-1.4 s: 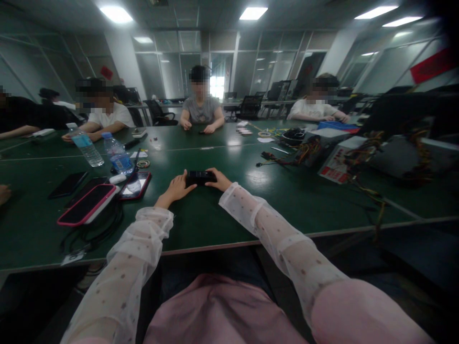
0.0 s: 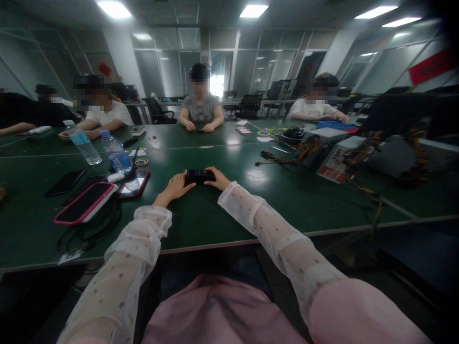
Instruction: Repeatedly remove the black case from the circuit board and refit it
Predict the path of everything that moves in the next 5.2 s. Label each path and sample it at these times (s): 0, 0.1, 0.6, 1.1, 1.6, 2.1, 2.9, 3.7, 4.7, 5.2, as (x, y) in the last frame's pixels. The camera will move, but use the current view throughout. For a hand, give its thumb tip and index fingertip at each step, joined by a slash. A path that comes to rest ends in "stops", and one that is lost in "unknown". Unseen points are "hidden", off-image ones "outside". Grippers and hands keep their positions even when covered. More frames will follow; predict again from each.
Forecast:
black plastic case: (199, 176) (199, 177) (200, 175) (210, 161) (234, 161) (235, 161) (229, 164) (230, 165) (202, 168) (201, 176)
right hand: (205, 184)/(204, 171) (205, 184)/(204, 171) (205, 182)/(207, 170) (211, 168)/(218, 159) (233, 167)/(242, 161) (234, 167)/(243, 161) (231, 170)/(237, 162) (229, 170)/(237, 163) (207, 175)/(208, 162) (206, 181)/(206, 170)

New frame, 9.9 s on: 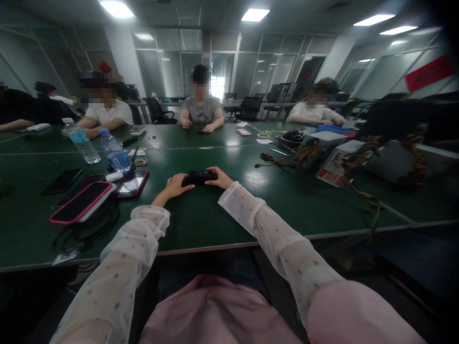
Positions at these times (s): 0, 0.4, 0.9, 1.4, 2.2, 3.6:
black plastic case: (201, 176) (202, 176) (223, 159) (227, 163) (226, 166) (217, 159)
left hand: (194, 185)/(189, 177) (193, 185)/(189, 177) (193, 181)/(189, 179) (185, 180)/(186, 175) stops
right hand: (206, 184)/(207, 171) (206, 183)/(209, 171) (222, 164)/(232, 160) (228, 168)/(237, 164) (223, 169)/(236, 159) (217, 165)/(225, 156)

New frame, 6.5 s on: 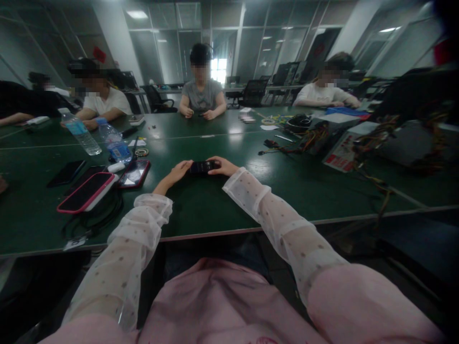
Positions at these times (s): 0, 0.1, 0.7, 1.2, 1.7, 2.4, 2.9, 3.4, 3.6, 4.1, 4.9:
black plastic case: (204, 167) (205, 167) (204, 167) (204, 163) (203, 165) (219, 147) (226, 154) (226, 154) (226, 154) (219, 155) (205, 158)
left hand: (191, 160)/(193, 163) (192, 161)/(193, 163) (191, 161)/(193, 163) (195, 166)/(192, 166) (195, 173)/(191, 162) stops
right hand: (210, 174)/(206, 162) (210, 174)/(207, 162) (209, 174)/(206, 162) (207, 169)/(208, 159) (207, 170)/(209, 160) (220, 151)/(228, 147) (226, 159)/(235, 150) stops

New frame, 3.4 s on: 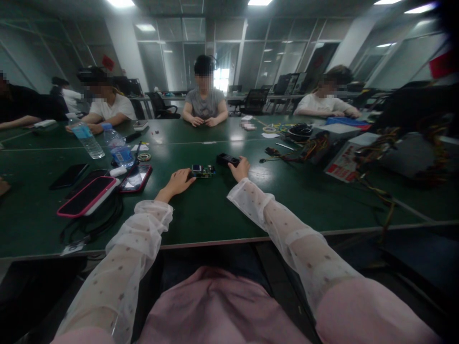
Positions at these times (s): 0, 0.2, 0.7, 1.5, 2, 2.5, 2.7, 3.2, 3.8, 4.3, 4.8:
black plastic case: (228, 161) (228, 161) (220, 162) (206, 165) (205, 171) (205, 171) (206, 171) (205, 170) (206, 171) (213, 159) (227, 161)

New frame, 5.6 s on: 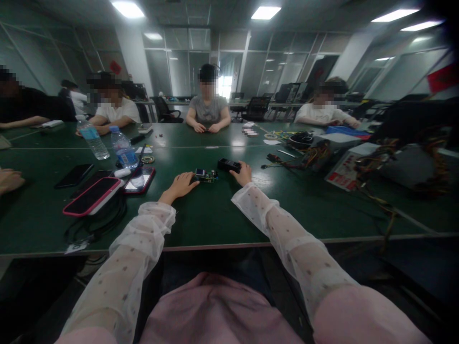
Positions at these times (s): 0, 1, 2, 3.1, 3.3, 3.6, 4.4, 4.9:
black plastic case: (229, 166) (214, 164) (208, 175) (208, 175) (208, 175) (208, 175) (211, 169) (225, 164)
right hand: (231, 171)/(238, 162) (218, 171)/(223, 161) (214, 182)/(215, 171) (214, 182)/(214, 169) (214, 182)/(215, 169) (214, 182)/(215, 168) (216, 176)/(218, 166) (227, 171)/(233, 163)

